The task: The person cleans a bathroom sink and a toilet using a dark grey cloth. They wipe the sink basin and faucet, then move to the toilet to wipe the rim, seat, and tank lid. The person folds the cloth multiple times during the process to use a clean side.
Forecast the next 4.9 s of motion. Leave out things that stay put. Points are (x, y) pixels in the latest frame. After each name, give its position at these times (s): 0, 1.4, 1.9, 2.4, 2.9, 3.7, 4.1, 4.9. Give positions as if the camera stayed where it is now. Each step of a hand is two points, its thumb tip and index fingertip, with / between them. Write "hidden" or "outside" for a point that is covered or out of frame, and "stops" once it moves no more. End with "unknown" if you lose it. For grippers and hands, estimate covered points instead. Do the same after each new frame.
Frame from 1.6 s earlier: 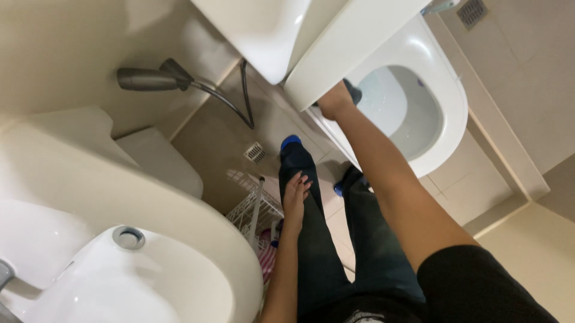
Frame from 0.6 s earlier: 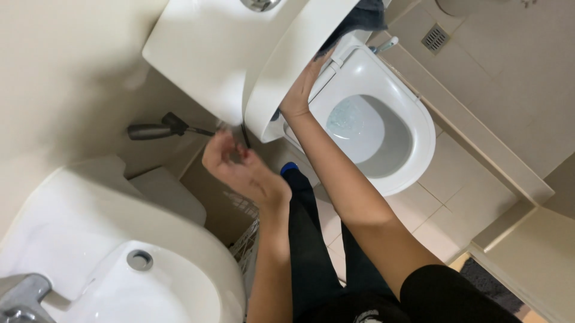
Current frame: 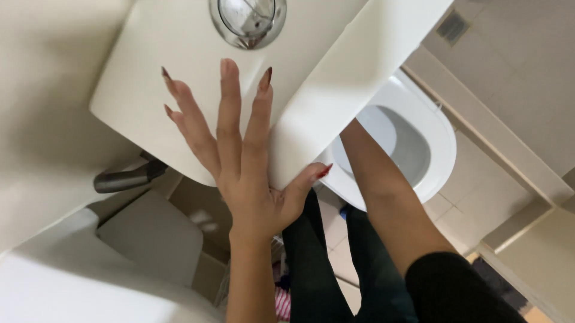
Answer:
dark grey cloth: hidden hidden (348, 102) (355, 120) (339, 80) (380, 103) (396, 77) (332, 120)
white toilet seat lid: (350, 85) (356, 104) (353, 110) (369, 94) (380, 80) (378, 108) (374, 85) (373, 88)
left hand: (328, 162)/(269, 85) (341, 200)/(256, 126) (333, 190)/(263, 124) (329, 200)/(266, 133) (329, 200)/(284, 118) (307, 250)/(239, 126) (301, 192)/(248, 109) (285, 182)/(248, 117)
right hand: (329, 62)/(340, 42) (264, 218)/(269, 190) (338, 103)/(336, 85) (292, 141)/(293, 108) (342, 79)/(341, 70) (371, 118)/(341, 78) (360, 62)/(371, 31) (343, 119)/(340, 110)

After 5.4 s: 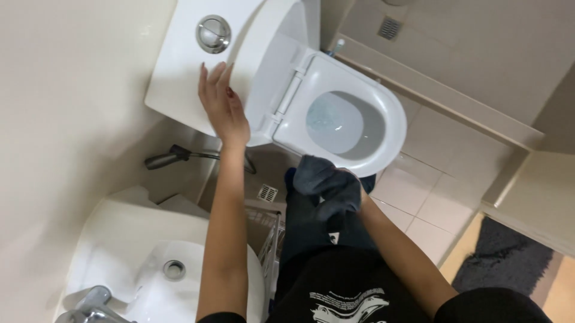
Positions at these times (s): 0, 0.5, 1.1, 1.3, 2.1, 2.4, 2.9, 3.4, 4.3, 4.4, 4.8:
dark grey cloth: (327, 184) (382, 224) (421, 151) (367, 167) (362, 175) (416, 177) (372, 147) (381, 105) (322, 85) (307, 92) (310, 161)
white toilet seat lid: (271, 70) (345, 105) (350, 111) (339, 102) (334, 104) (342, 113) (342, 109) (332, 117) (341, 119) (343, 118) (336, 113)
left hand: (229, 91)/(231, 67) (364, 161)/(361, 126) (334, 158)/(299, 164) (304, 167)/(317, 157) (299, 169)/(317, 161) (322, 179)/(331, 169) (318, 176)/(328, 168) (326, 180)/(336, 171) (321, 188)/(348, 174) (319, 189)/(348, 174) (317, 190)/(342, 172)
right hand: (337, 168)/(324, 171) (407, 195)/(385, 189) (464, 148)/(433, 135) (389, 159)/(375, 146) (381, 155)/(375, 149) (402, 190)/(409, 179) (375, 152)/(376, 119) (372, 91)/(366, 67) (312, 74)/(318, 51) (295, 85)/(297, 63) (302, 167)/(293, 142)

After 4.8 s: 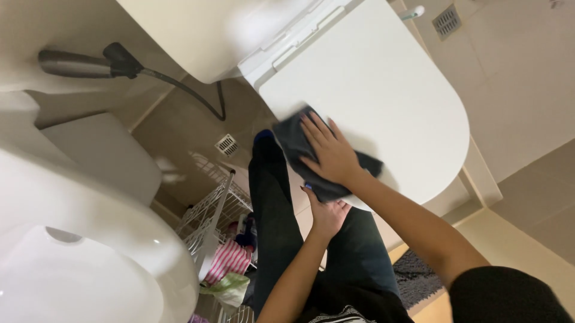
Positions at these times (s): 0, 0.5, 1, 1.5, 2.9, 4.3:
dark grey cloth: (314, 157) (373, 91) (272, 187) (442, 202) (416, 173) (382, 39)
white toilet seat lid: (368, 103) (366, 110) (373, 106) (360, 106) (364, 107) (376, 114)
left hand: (302, 187)/(338, 176) (307, 184)/(341, 177) (319, 196)/(334, 187) (305, 192)/(339, 186) (313, 187)/(344, 183) (309, 187)/(344, 183)
right hand: (301, 159)/(304, 121) (364, 79)/(395, 58) (289, 193)/(283, 178) (439, 194)/(420, 173) (383, 199)/(409, 167) (356, 42)/(374, 10)

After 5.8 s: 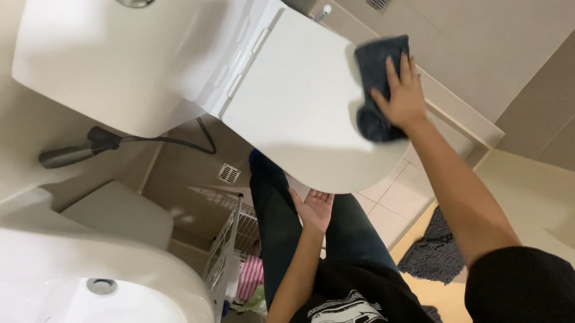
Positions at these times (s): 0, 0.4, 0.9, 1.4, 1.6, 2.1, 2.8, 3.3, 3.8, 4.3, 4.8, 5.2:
dark grey cloth: (381, 88) (388, 145) (395, 115) (364, 179) (324, 188) (313, 180) (316, 214) (332, 197) (364, 257) outside outside outside
white toilet seat lid: (313, 106) (317, 105) (314, 110) (322, 114) (324, 110) (315, 123) stops
left hand: (287, 190)/(320, 181) (288, 191)/(317, 180) (285, 195)/(318, 183) (283, 189)/(312, 176) (284, 185)/(307, 177) (254, 176)/(282, 172) (292, 187)/(301, 185) (327, 235)/(315, 213) (329, 320)/(308, 299) outside (344, 292)/(352, 252) outside
right hand: (371, 92)/(391, 58) (395, 132)/(409, 127) (393, 102)/(410, 94) (372, 173)/(393, 177) (331, 184)/(343, 189) (331, 175)/(322, 173) (318, 219)/(315, 213) (349, 200)/(340, 183) (401, 224)/(431, 192) outside/(567, 297) outside outside

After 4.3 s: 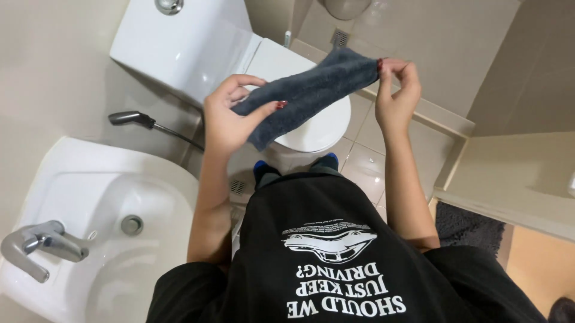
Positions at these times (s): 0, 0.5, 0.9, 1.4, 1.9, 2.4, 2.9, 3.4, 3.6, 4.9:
dark grey cloth: (310, 92) (347, 103) (359, 76) (286, 127) (292, 122) (281, 104) (277, 95) (287, 115) (289, 91) (224, 130)
left hand: (276, 101)/(266, 84) (285, 123)/(282, 91) (304, 153)/(324, 128) (285, 125)/(289, 112) (245, 119)/(224, 109) (237, 115)/(229, 101) (227, 114)/(211, 97) (211, 89)/(193, 83) (267, 88)/(250, 82) (193, 109)/(227, 81)
right hand: (385, 64)/(385, 70) (422, 48)/(402, 49) (421, 47)/(447, 9) (325, 114)/(307, 100) (330, 112)/(328, 86) (333, 76)/(333, 61) (344, 74)/(345, 61) (370, 59)/(377, 56) (321, 71)/(329, 66) (225, 120)/(219, 89)

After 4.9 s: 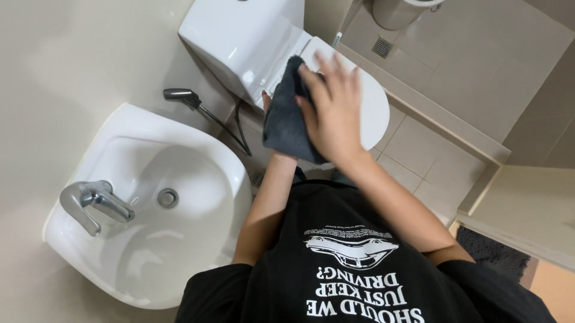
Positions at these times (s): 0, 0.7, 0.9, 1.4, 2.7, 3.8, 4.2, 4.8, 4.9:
dark grey cloth: (292, 115) (288, 114) (286, 112) (276, 104) outside (247, 9) outside outside (259, 0)
left hand: (262, 91)/(297, 69) (249, 92)/(252, 87) (269, 107)/(273, 97) (285, 123)/(269, 93) (199, 33)/(184, 47) (201, 29)/(181, 41) (203, 28)/(182, 40) (209, 31)/(185, 44) (210, 30)/(185, 43)
right hand: (301, 104)/(305, 72) (311, 93)/(295, 97) (315, 82)/(298, 88) (302, 88)/(291, 96) outside (251, 25)/(242, 1) (238, 3)/outside outside outside

